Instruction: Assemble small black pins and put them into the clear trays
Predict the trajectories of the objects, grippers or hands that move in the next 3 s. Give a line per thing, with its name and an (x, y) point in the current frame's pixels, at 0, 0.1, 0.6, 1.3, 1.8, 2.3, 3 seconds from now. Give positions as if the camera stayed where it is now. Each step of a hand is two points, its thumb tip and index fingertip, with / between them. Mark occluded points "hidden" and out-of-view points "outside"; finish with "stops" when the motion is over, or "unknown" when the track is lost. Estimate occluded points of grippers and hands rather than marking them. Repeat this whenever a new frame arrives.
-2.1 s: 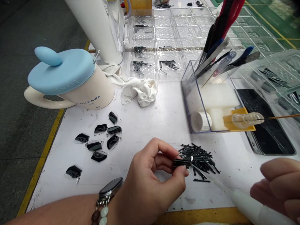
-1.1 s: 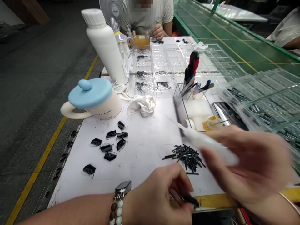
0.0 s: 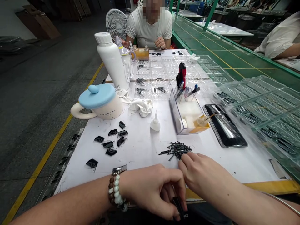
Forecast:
black angular plastic piece: (180, 208) (179, 205) (171, 163) (169, 164) (171, 167) (172, 180) (172, 179)
thin black pin: hidden hidden (188, 164) (182, 167) (181, 167) (183, 176) (184, 176)
left hand: (178, 222)/(183, 205) (181, 218)/(182, 197) (182, 180)/(172, 161) (175, 170)/(169, 165) (179, 172)/(173, 167) (182, 187)/(175, 181) (183, 188)/(175, 180)
right hand: (187, 169)/(189, 179) (192, 169)/(192, 178) (189, 162)/(190, 163) (191, 171)/(187, 168) (189, 168)/(186, 169) (191, 178)/(184, 180) (195, 183)/(187, 181)

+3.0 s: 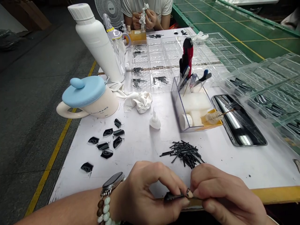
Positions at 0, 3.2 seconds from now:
black angular plastic piece: (174, 196) (179, 174)
thin black pin: (190, 193) (185, 175)
left hand: (189, 206)/(179, 202) (175, 180)/(179, 178)
right hand: (205, 203)/(195, 202) (194, 176)/(188, 168)

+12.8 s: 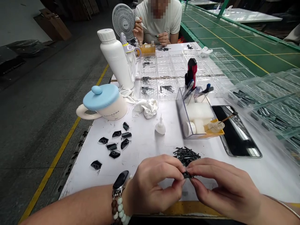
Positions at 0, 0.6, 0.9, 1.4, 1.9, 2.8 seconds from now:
left hand: (179, 180)/(186, 184) (180, 182)/(185, 183) (180, 181)/(185, 181) (180, 181)/(185, 172) (181, 182)/(183, 179) (183, 185)/(187, 182)
right hand: (196, 176)/(189, 175) (197, 176)/(189, 173) (197, 175)/(189, 175) (198, 175)/(190, 173) (197, 176)/(189, 175) (201, 179)/(192, 178)

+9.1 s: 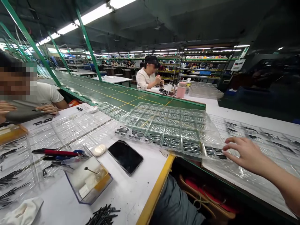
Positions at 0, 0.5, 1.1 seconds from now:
right hand: (223, 151)/(225, 152) outside outside/(52, 224)

